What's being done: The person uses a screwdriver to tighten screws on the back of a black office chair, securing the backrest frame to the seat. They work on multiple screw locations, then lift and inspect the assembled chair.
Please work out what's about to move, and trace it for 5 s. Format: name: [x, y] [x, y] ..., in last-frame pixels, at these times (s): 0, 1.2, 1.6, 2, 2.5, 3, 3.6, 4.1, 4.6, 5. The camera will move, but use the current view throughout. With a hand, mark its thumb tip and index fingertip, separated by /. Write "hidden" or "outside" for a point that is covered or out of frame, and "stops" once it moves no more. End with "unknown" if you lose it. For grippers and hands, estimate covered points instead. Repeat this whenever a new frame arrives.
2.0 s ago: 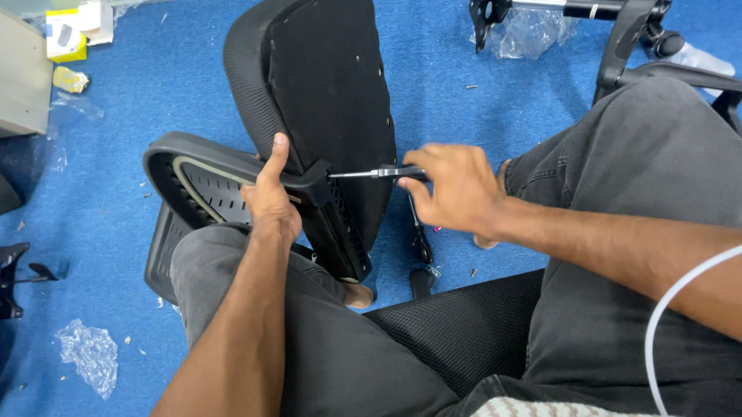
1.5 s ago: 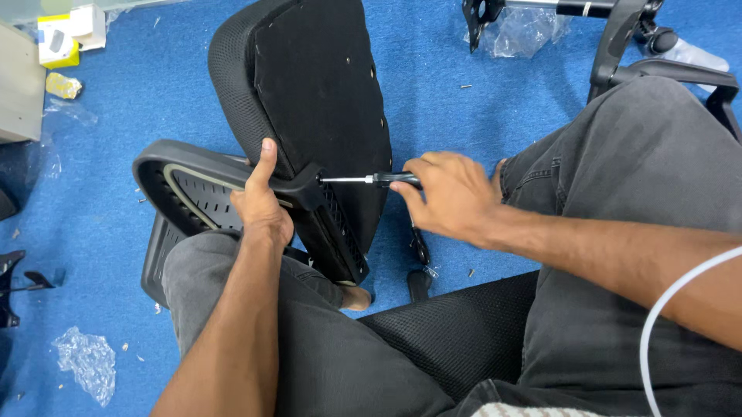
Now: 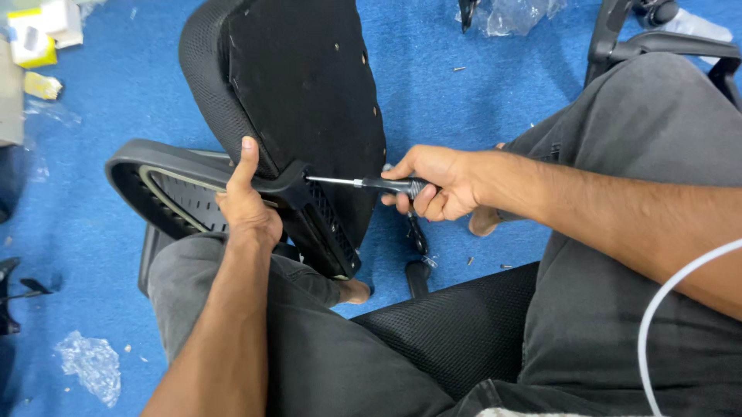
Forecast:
black chair seat with armrests: [284, 139] [280, 142] [280, 143] [281, 144] [285, 136] [250, 120] [271, 115] [287, 117] [329, 141] [348, 161]
black-handled screwdriver: [369, 183] [364, 170] [371, 184] [367, 170] [382, 165] [409, 114] [407, 102] [416, 108] [433, 118] [461, 152]
left hand: [249, 141]/[244, 138] [245, 139]/[239, 137] [245, 136]/[241, 135] [249, 132]/[238, 134] [247, 127]/[243, 130] [307, 139]/[199, 104] [296, 91]/[214, 27] [344, 166]/[247, 119] [334, 112]/[277, 94] [357, 121]/[296, 117]
right hand: [380, 180]/[386, 193] [376, 178]/[389, 171] [381, 177]/[388, 198] [379, 180]/[386, 168] [385, 157]/[399, 178] [407, 106]/[419, 130] [408, 99]/[423, 123] [412, 105]/[433, 128] [434, 117]/[454, 142] [468, 157]/[485, 181]

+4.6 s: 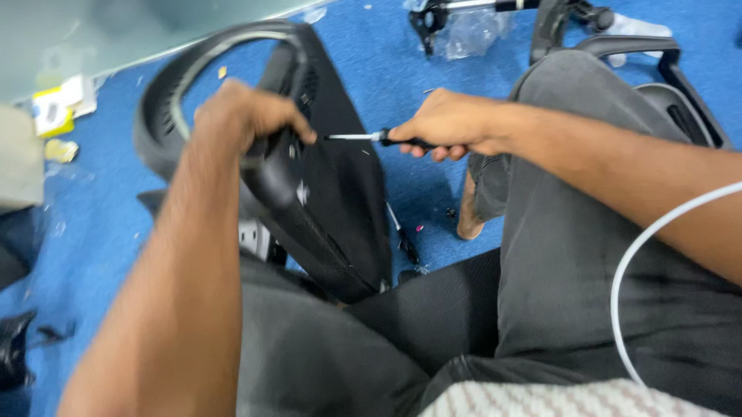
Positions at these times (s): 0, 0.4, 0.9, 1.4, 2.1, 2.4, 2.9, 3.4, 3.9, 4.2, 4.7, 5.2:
black chair seat with armrests: [307, 168] [324, 182] [310, 197] [306, 196] [309, 190] [308, 191] [307, 190] [304, 193] [306, 193] [305, 194] stops
black-handled screwdriver: [388, 138] [408, 162] [390, 201] [380, 208] [366, 220] [362, 223] [361, 217] [359, 221] [365, 223] [359, 214] [371, 233] [360, 222]
left hand: [307, 142]/[260, 132] [325, 147]/[276, 150] [251, 161]/[224, 178] [279, 235]/[237, 195] [286, 243]/[245, 200] [291, 244]/[246, 198] [289, 240]/[249, 205] [290, 238]/[243, 198] [293, 241]/[254, 197] [290, 242]/[250, 205] stops
right hand: [389, 137]/[410, 156] [413, 165]/[433, 185] [416, 210]/[422, 215] [404, 221]/[404, 216] [395, 232]/[385, 223] [386, 234]/[380, 215] [388, 225]/[387, 224] [385, 211]/[392, 219] [379, 202]/[391, 223] [391, 221]/[397, 208] [385, 224]/[386, 238] [389, 234]/[385, 219]

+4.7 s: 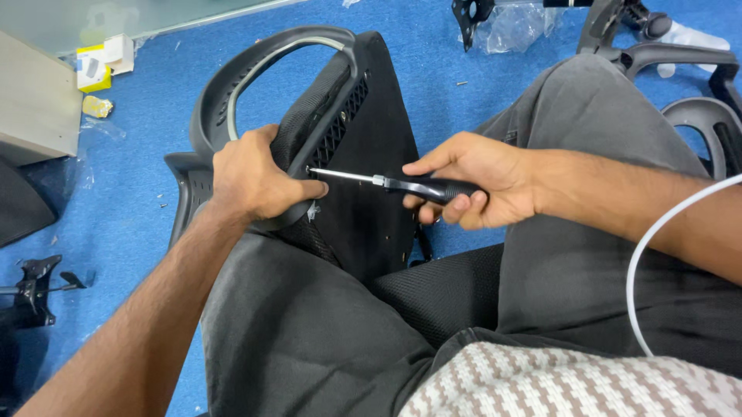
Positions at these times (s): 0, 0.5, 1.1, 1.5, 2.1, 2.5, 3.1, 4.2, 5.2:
black chair seat with armrests: [332, 151] [330, 150] [328, 147] [330, 148] [329, 150] [331, 146] [336, 139] [356, 119] [342, 131]
black-handled screwdriver: [394, 183] [386, 168] [383, 161] [388, 173] [383, 174] [389, 171] [396, 99] [403, 94] [423, 118]
left hand: [320, 189]/[282, 152] [318, 187]/[281, 154] [318, 184]/[281, 151] [317, 183]/[277, 142] [319, 187]/[276, 139] [318, 170]/[273, 128] [340, 177]/[287, 107] [343, 115]/[251, 125] [330, 132]/[278, 97]
right hand: [408, 175]/[407, 191] [412, 182]/[410, 169] [416, 183]/[404, 158] [407, 173]/[402, 184] [404, 175]/[405, 181] [414, 164]/[413, 190] [356, 101]/[385, 140] [359, 119]/[369, 128] [445, 128]/[444, 118]

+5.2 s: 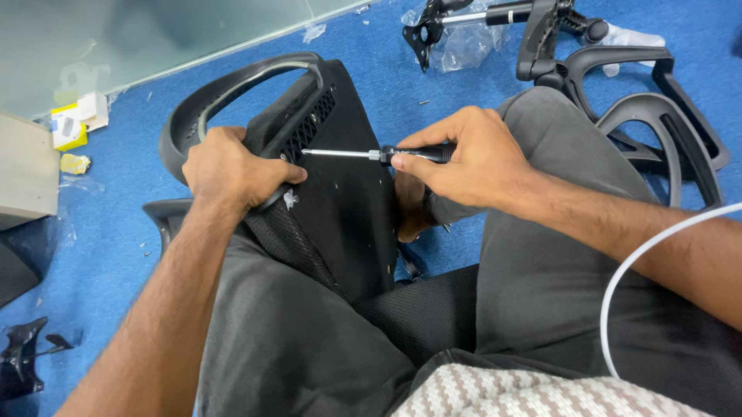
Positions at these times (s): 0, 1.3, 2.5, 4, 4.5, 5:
black chair seat with armrests: [311, 171] [308, 176] [305, 176] [312, 174] [289, 188] [295, 188]
black-handled screwdriver: [383, 155] [367, 157] [366, 142] [373, 136] [429, 162] [403, 185]
left hand: [299, 174]/[245, 147] [301, 178]/[261, 164] [300, 177]/[255, 165] [301, 173]/[252, 160] [270, 165]/[213, 154] unknown
right hand: [404, 163]/[402, 153] [384, 164]/[381, 146] [404, 111]/[405, 121] [408, 130]/[419, 140] [422, 162]/[430, 175] [413, 245]/[432, 240]

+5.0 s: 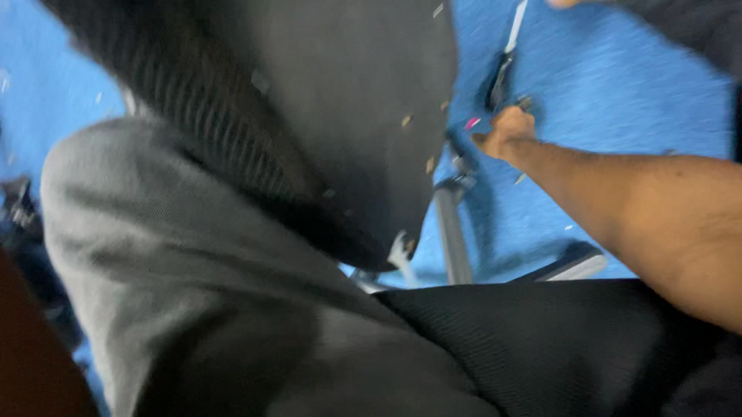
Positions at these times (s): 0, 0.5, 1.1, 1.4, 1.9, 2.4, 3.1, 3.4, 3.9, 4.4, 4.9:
black chair seat with armrests: [273, 56] [289, 51] [178, 77] [148, 155] [173, 136] [181, 120] [199, 109] [193, 104] [189, 123] [168, 105] [161, 123]
black-handled flathead screwdriver: [456, 156] [524, 150] hidden hidden hidden hidden hidden hidden hidden hidden hidden
right hand: [469, 140]/[499, 133] [497, 144]/[516, 155] unknown

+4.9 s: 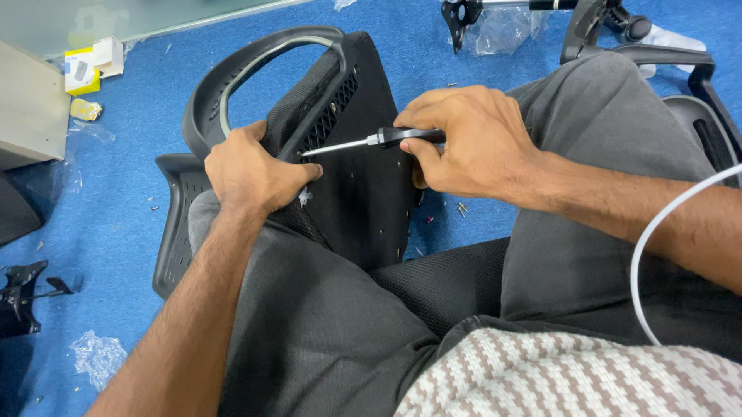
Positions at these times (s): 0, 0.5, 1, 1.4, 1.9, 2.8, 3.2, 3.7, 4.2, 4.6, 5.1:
black-handled flathead screwdriver: [380, 139] [379, 145] [387, 162] [383, 144] [382, 144] [380, 149] [377, 156] [376, 147] [375, 146] [377, 152] [375, 146]
left hand: [313, 172]/[276, 152] [313, 170]/[269, 151] [309, 172]/[272, 156] [311, 170]/[270, 148] [310, 178]/[276, 152] [309, 168]/[271, 148] [297, 170]/[272, 153] stops
right hand: [411, 146]/[405, 135] [409, 156]/[408, 151] [399, 150]/[403, 182] [411, 145]/[405, 132] [388, 128]/[407, 155] [411, 153]/[410, 151] [398, 157]/[404, 159] [401, 165]/[400, 153] [407, 161]/[396, 150] [389, 152]/[402, 177] [399, 161]/[400, 154]

